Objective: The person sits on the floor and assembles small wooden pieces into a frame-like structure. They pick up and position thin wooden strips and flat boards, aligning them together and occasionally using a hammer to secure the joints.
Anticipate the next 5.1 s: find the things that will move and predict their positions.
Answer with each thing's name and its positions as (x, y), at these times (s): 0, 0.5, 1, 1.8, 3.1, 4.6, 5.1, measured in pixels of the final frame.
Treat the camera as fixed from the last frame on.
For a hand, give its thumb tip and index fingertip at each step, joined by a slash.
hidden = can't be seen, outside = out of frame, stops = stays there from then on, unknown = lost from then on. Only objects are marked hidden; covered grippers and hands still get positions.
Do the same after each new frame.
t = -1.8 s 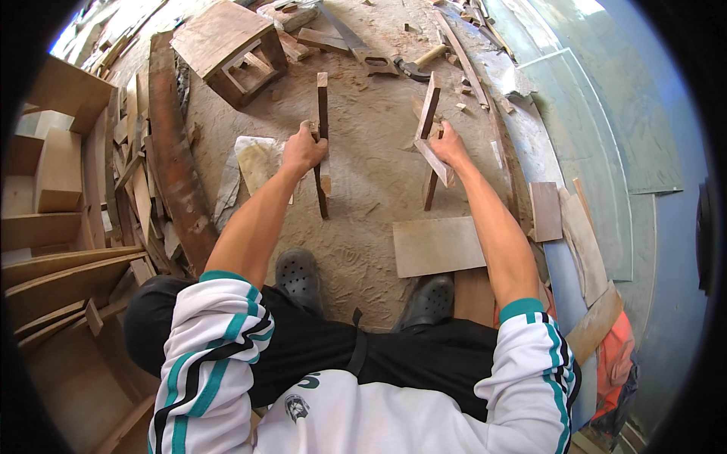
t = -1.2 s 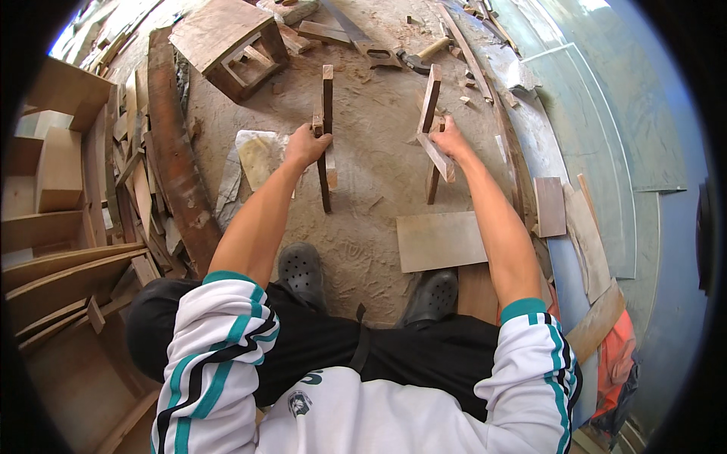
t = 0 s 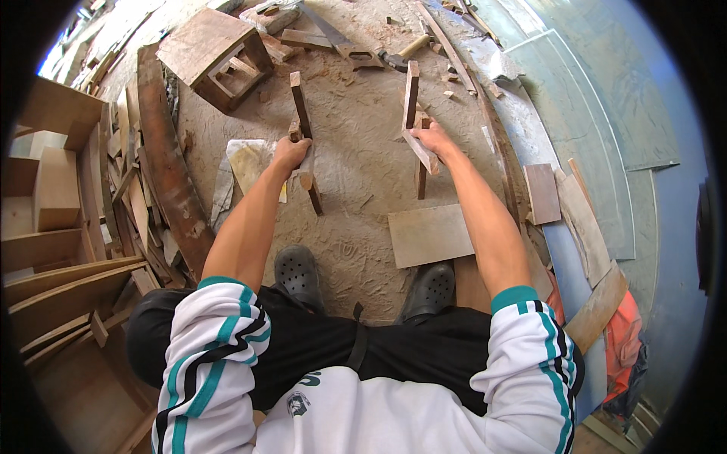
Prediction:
crossed wooden leg frame: (303, 143) (303, 142) (309, 141) (304, 141) (306, 137) (313, 99) (331, 99)
crossed wooden leg frame: (417, 132) (414, 131) (416, 132) (415, 131) (413, 130) (347, 84) (366, 89)
left hand: (311, 141)/(305, 146) (312, 138)/(302, 151) (316, 138)/(307, 147) (312, 140)/(304, 149) (314, 134)/(308, 140) (319, 75)/(337, 67) (336, 82)/(337, 82)
right hand: (409, 131)/(421, 124) (407, 130)/(423, 127) (412, 130)/(428, 122) (411, 131)/(422, 133) (409, 129)/(419, 131) (323, 85)/(354, 84) (358, 86)/(370, 87)

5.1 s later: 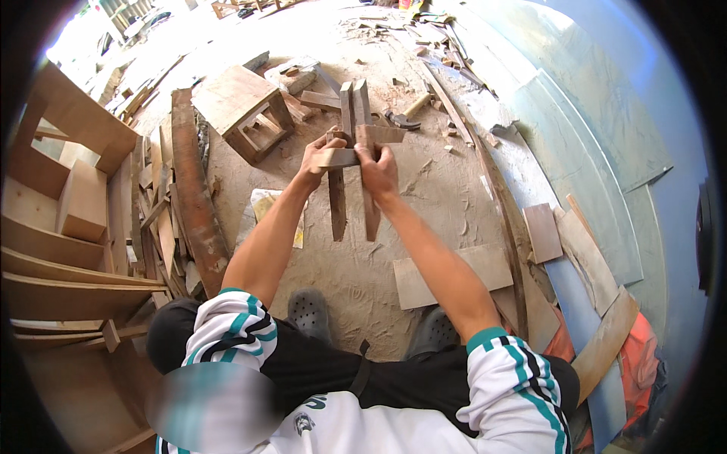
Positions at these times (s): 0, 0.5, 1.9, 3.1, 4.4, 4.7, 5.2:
crossed wooden leg frame: (338, 157) (328, 190) (327, 190) (329, 145) (344, 171) (347, 172) (337, 175)
crossed wooden leg frame: (367, 148) (412, 183) (419, 185) (425, 149) (404, 181) (406, 187) (414, 172)
left hand: (342, 142)/(344, 142) (330, 187)/(316, 169) (330, 188)/(327, 192) (321, 125)/(332, 135) (356, 199)/(336, 199) (349, 203)/(335, 194) (328, 203)/(320, 191)
right hand: (360, 145)/(371, 146) (415, 184)/(416, 181) (423, 186)/(422, 183) (435, 120)/(430, 136) (395, 206)/(416, 194) (390, 218)/(416, 201) (469, 216)/(482, 209)

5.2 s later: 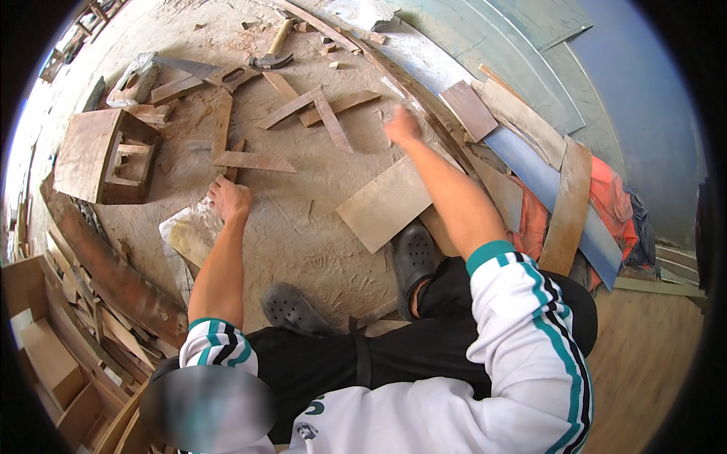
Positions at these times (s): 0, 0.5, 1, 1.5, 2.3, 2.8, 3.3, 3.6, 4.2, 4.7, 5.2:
crossed wooden leg frame: (229, 154) (222, 163) (217, 156) (217, 156) (217, 156) (214, 147) (200, 182) (203, 174) (198, 188) (198, 182) (205, 195)
long dark wooden strip: (429, 113) (419, 104) (385, 40) (143, 146) (307, 82) (351, 84) (342, 85) (350, 84) (328, 64) (316, 74) (312, 94)
left hand: (236, 187)/(222, 180) (230, 176)/(206, 180) (252, 134)/(213, 151) (191, 81)/(194, 86) (255, 143)/(219, 175) (228, 159)/(230, 164) (207, 194)/(218, 199) (204, 186)/(197, 187) (199, 194)/(192, 185) (198, 178)/(187, 192) (212, 191)/(188, 195)
right hand: (388, 124)/(398, 110) (454, 147)/(470, 151) (521, 96)/(534, 127) (468, 51)/(500, 85) (380, 105)/(374, 83) (349, 100)/(352, 83) (303, 104)/(317, 82) (312, 99)/(328, 78) (310, 76)/(329, 59) (306, 87)/(319, 72) (300, 124)/(306, 102)

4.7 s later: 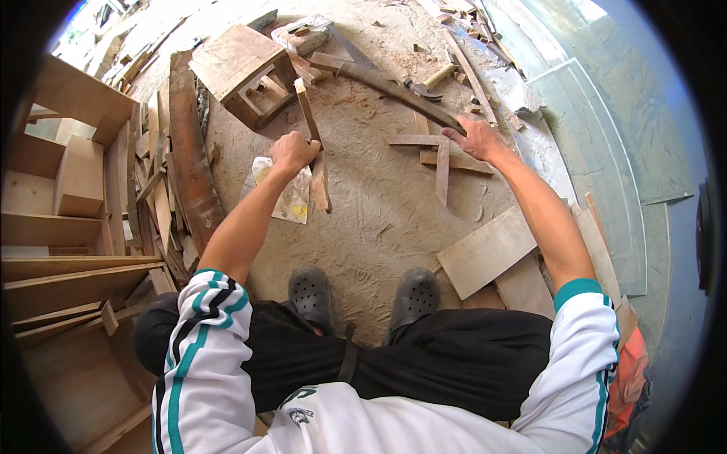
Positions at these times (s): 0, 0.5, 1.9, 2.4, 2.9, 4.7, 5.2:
long dark wooden strip: (460, 127) (448, 147) (439, 140) (451, 135) stops
left hand: (317, 145)/(300, 149) (320, 162)/(298, 152) (322, 149)/(315, 134) (348, 153)/(341, 135) (350, 148)/(338, 137) (348, 151)/(334, 140) (345, 150)/(332, 137)
right hand: (442, 132)/(458, 126) (421, 158)/(435, 143) (415, 149)/(419, 136) (424, 143)/(425, 131) (462, 143)/(461, 128) (496, 139)/(505, 126) (491, 145)/(500, 132)

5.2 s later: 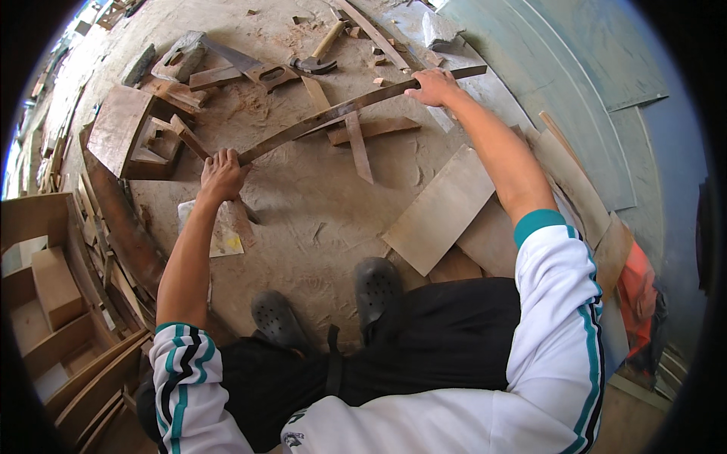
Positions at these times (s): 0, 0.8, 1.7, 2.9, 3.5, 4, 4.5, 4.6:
crossed wooden leg frame: (222, 179) (230, 176) (208, 196) (200, 219) stops
long dark wooden strip: (361, 102) (356, 103) (327, 119) (330, 147) (330, 147) (338, 137) (343, 129) (346, 130)
pale plywood board: (440, 209) (438, 213) (445, 205) (268, 239) stops
gray-stained plywood board: (488, 238) (488, 238) (488, 238) (488, 238) (488, 238) (497, 245) (520, 195) (501, 167)
left hand: (250, 165)/(233, 157) (257, 160)/(240, 155) (242, 176)/(227, 172) (228, 214)/(233, 225) (277, 192)/(248, 178) (312, 193)/(302, 175) (296, 169)/(287, 158) (296, 165)/(289, 156)
right hand: (408, 94)/(417, 76) (451, 169)/(483, 183) (462, 202)/(474, 206) (279, 210)/(302, 217) (352, 192)/(367, 193) (496, 242)/(486, 245) (520, 215)/(520, 217) (520, 193)/(520, 193)

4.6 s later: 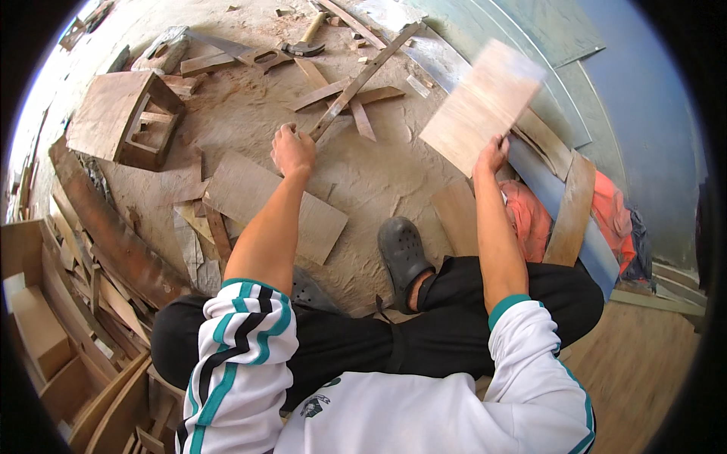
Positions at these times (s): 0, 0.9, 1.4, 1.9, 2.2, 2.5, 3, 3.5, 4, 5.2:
gray-stained plywood board: (483, 109) (315, 146) stops
reddish-brown plywood board: (458, 220) (458, 220) (458, 220) (458, 220) (458, 220) (458, 220) (474, 225) (489, 135) (375, 90) (359, 98)
left hand: (302, 132)/(292, 127) (300, 181)/(264, 161) (316, 184)/(275, 161) (319, 183)/(276, 160) (316, 165)/(277, 145) (362, 157)/(339, 127) (364, 160)/(345, 132) (364, 151)/(350, 131) (330, 165)/(312, 134) (343, 166)/(310, 137)
right hand: (497, 133)/(495, 136) (345, 123)/(352, 131) (348, 122)/(353, 123) (350, 123)/(353, 122) (422, 134)/(426, 136) (473, 215)/(495, 201) (475, 238)/(487, 227) (492, 140)/(497, 128) (372, 99)/(366, 82) (371, 92)/(390, 84)

